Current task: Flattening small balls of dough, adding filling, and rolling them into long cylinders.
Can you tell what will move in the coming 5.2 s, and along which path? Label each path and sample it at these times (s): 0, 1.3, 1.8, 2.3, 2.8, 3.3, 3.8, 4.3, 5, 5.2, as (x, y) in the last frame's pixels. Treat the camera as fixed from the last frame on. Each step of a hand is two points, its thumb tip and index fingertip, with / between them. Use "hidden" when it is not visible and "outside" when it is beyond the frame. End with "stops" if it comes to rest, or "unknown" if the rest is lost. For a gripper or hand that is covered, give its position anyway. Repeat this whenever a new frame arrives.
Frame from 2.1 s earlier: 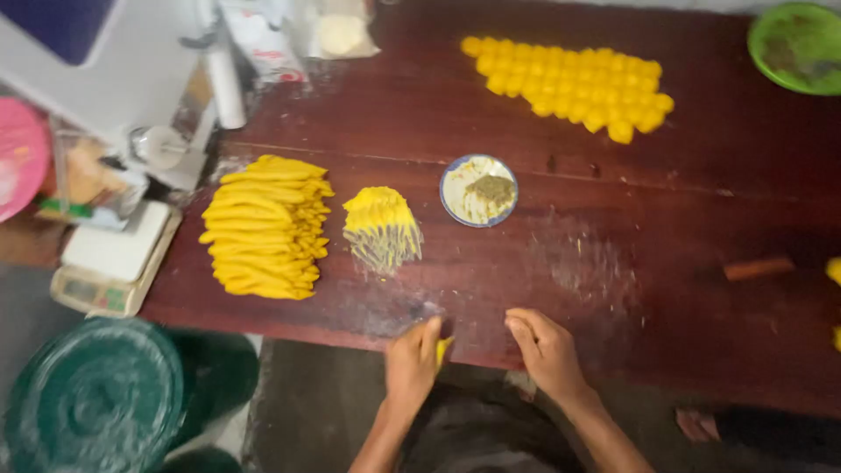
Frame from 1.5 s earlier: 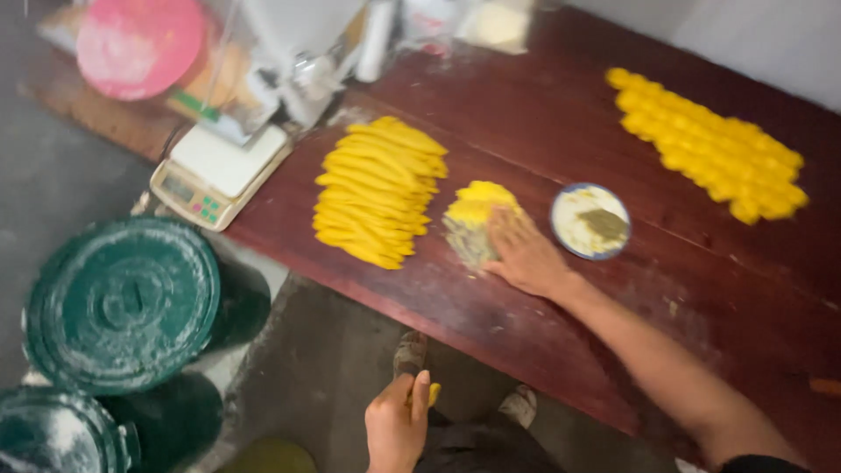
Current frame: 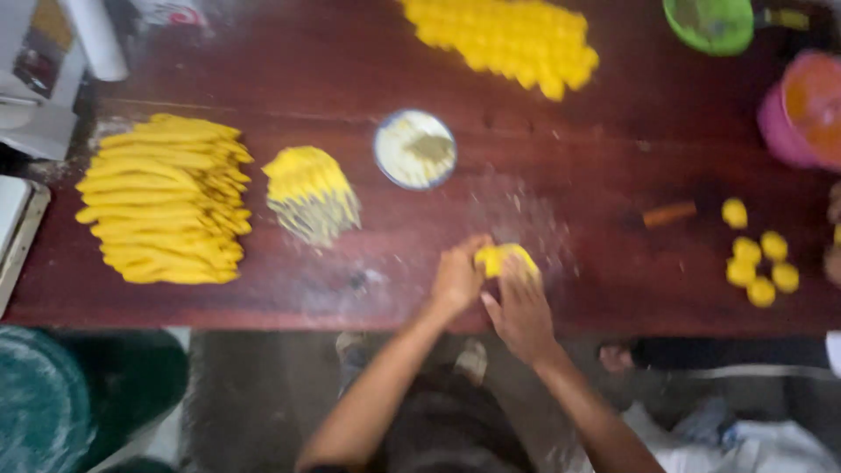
yellow dough piece: (506, 260) (489, 251) (494, 251) (501, 251) (493, 249) (493, 249) (493, 249) (483, 249) (493, 252) (485, 259)
left hand: (481, 263)/(488, 245) (434, 254)/(442, 247) (440, 238)/(441, 228) (375, 284)/(381, 278) (340, 259)/(345, 254) (344, 268)/(349, 264) (403, 269)/(408, 263) (420, 272)/(428, 264) (432, 260)/(439, 248) (446, 287)/(448, 274)
right hand: (485, 294)/(501, 262) (452, 288)/(470, 243) (426, 295)/(435, 265) (520, 268)/(531, 242) (412, 170)/(420, 139) (414, 179)/(411, 169) (472, 259)/(463, 245) (492, 280)/(505, 245) (486, 299)/(506, 258) (509, 305)/(509, 274)

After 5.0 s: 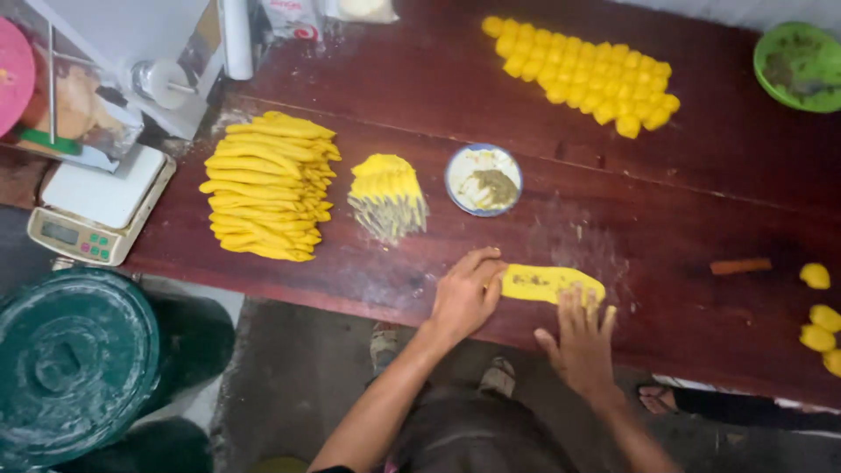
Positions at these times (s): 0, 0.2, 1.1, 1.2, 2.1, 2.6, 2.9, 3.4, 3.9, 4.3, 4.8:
yellow dough piece: (549, 285) (541, 291) (537, 283) (540, 288) (539, 285) (538, 302) (525, 295) (536, 284) (514, 293) (529, 296) (427, 248)
left hand: (493, 279)/(500, 270) (503, 307)/(506, 295) (476, 270)/(483, 261) (481, 270)/(487, 258) (486, 281)/(480, 279) (540, 295)/(542, 244) (534, 301)/(534, 252) (521, 272)/(520, 234) (519, 304)/(515, 267) (514, 310)/(508, 297) (333, 252)/(335, 235)
right hand: (539, 328)/(563, 291) (561, 337)/(565, 307) (593, 284)/(652, 258) (585, 279)/(625, 258) (578, 297)/(583, 292) (547, 294)/(562, 241) (542, 312)/(560, 266) (539, 272)/(554, 228) (530, 325)/(543, 280) (548, 316)/(549, 295) (418, 260)/(414, 245)

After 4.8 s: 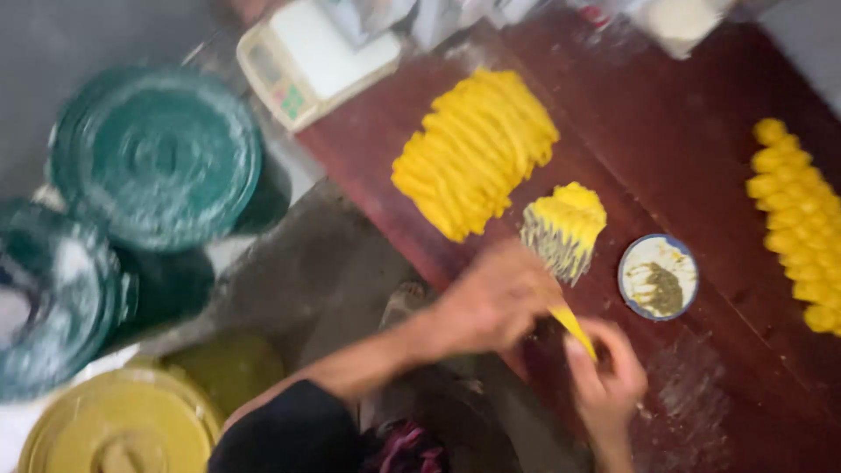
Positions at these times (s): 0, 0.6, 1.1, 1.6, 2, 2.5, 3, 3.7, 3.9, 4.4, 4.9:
yellow dough piece: (821, 318) (821, 318) (821, 318) (754, 299) (578, 409) (592, 341) (580, 382) (530, 354) (471, 332) (415, 326) (475, 371)
left hand: (533, 305)/(558, 301) (484, 161)/(482, 95) (752, 313)/(760, 309) (804, 319)/(782, 312) (571, 371)/(580, 363) (601, 358)/(618, 334) (609, 392)/(605, 382) (540, 320)/(525, 346) (490, 324)/(478, 333) (422, 341)/(424, 338) (485, 394)/(485, 388)
right hand: (574, 346)/(579, 328) (611, 344)/(640, 324) (762, 415)/(799, 406) outside (621, 239)/(657, 227) (579, 397)/(589, 395) (622, 412)/(620, 403) (580, 373)/(573, 366) (605, 316)/(649, 302) (564, 313)/(612, 290) (541, 347)/(589, 315)

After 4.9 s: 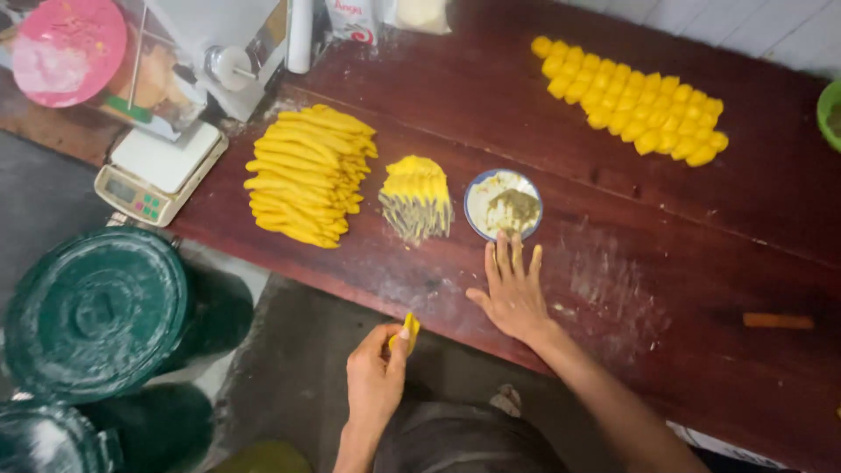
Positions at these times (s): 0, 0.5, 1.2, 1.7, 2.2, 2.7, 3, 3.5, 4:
yellow dough piece: (406, 332) (345, 273) (352, 290) (512, 323) (574, 308) (556, 312) (552, 311) (572, 307) (557, 308)
left hand: (402, 340)/(404, 336) (351, 281)/(353, 279) (359, 288)/(359, 294) (518, 333)/(514, 325) (547, 305)/(556, 293) (518, 300)/(529, 288) (515, 299)/(512, 289) (528, 285)/(540, 282) (495, 279)/(500, 268)
right hand: (470, 291)/(492, 245) (424, 258)/(445, 212) (430, 250)/(431, 210) (597, 342)/(577, 316) (539, 333)/(567, 310) (531, 339)/(586, 327) (514, 337)/(543, 314) (525, 327)/(568, 306) (522, 330)/(554, 303)

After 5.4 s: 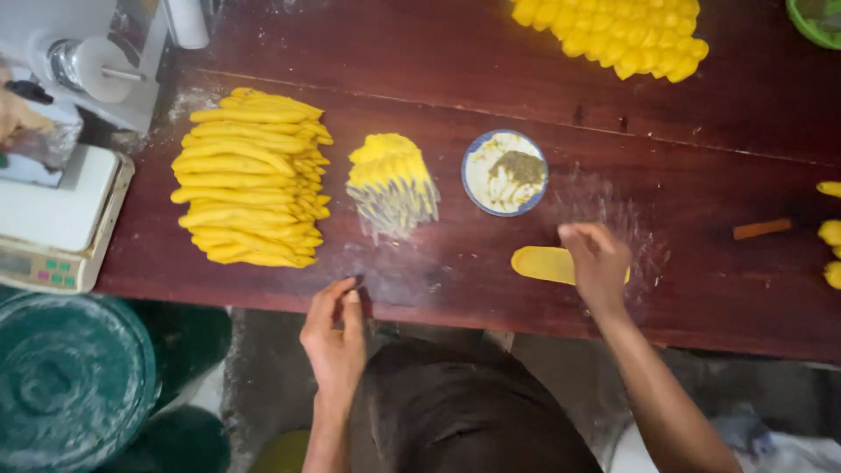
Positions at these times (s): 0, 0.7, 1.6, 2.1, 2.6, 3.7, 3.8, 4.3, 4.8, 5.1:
yellow dough piece: (565, 265) (570, 267) (556, 271) (558, 278) (564, 282) (560, 289) (565, 281) (547, 289) (402, 271) hidden
left hand: (352, 299)/(352, 282) (484, 313)/(484, 295) (518, 255)/(523, 244) (513, 276)/(501, 279) (551, 286)/(556, 235) (561, 271)/(565, 220) (566, 270)/(566, 208) (527, 294)/(519, 260) (347, 287)/(351, 274) (215, 322)/(213, 237)
right hand: (564, 232)/(564, 231) (570, 310)/(591, 268) (582, 269)/(584, 254) (592, 285)/(602, 272) (562, 289)/(593, 226) (563, 275)/(579, 224) (561, 273)/(576, 220) (559, 301)/(571, 272) (454, 274)/(453, 260) (242, 273)/(237, 252)

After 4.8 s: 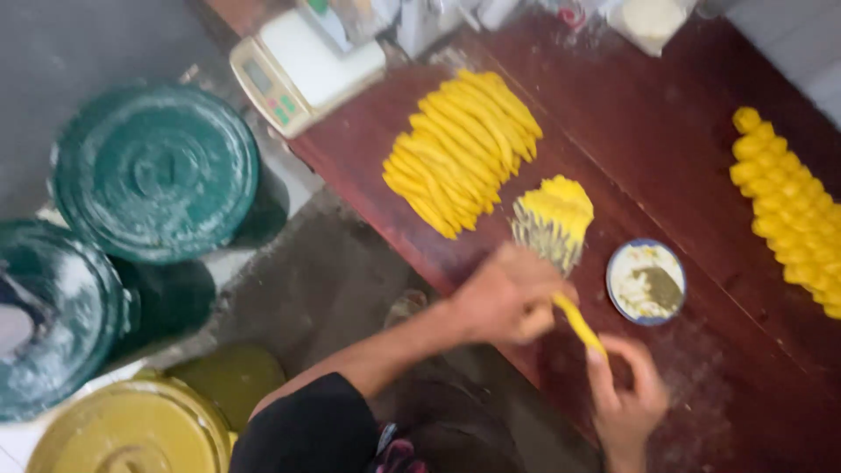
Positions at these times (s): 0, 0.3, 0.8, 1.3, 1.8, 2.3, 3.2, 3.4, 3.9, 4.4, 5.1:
yellow dough piece: (745, 148) (745, 148) (745, 148) (745, 148) (724, 155) (652, 332) (616, 416) (577, 399) (453, 378) (545, 398) (654, 422)
left hand: (547, 305)/(567, 299) (518, 267)/(545, 207) (688, 355)/(733, 378) (747, 144)/(733, 141) (717, 165)/(723, 154) (653, 328)/(654, 315) (630, 386)/(602, 400) (578, 386)/(560, 395) (474, 375)/(457, 384) (497, 375)/(481, 381) (638, 426)/(645, 415)
right hand: (596, 356)/(604, 344) (474, 237)/(475, 218) (612, 328)/(616, 295) (792, 324)/(812, 318) (757, 379)/(759, 371) (670, 333)/(666, 320) (629, 401)/(621, 400) (593, 398)/(592, 383) (525, 279)/(545, 237) (529, 263)/(544, 233) outside

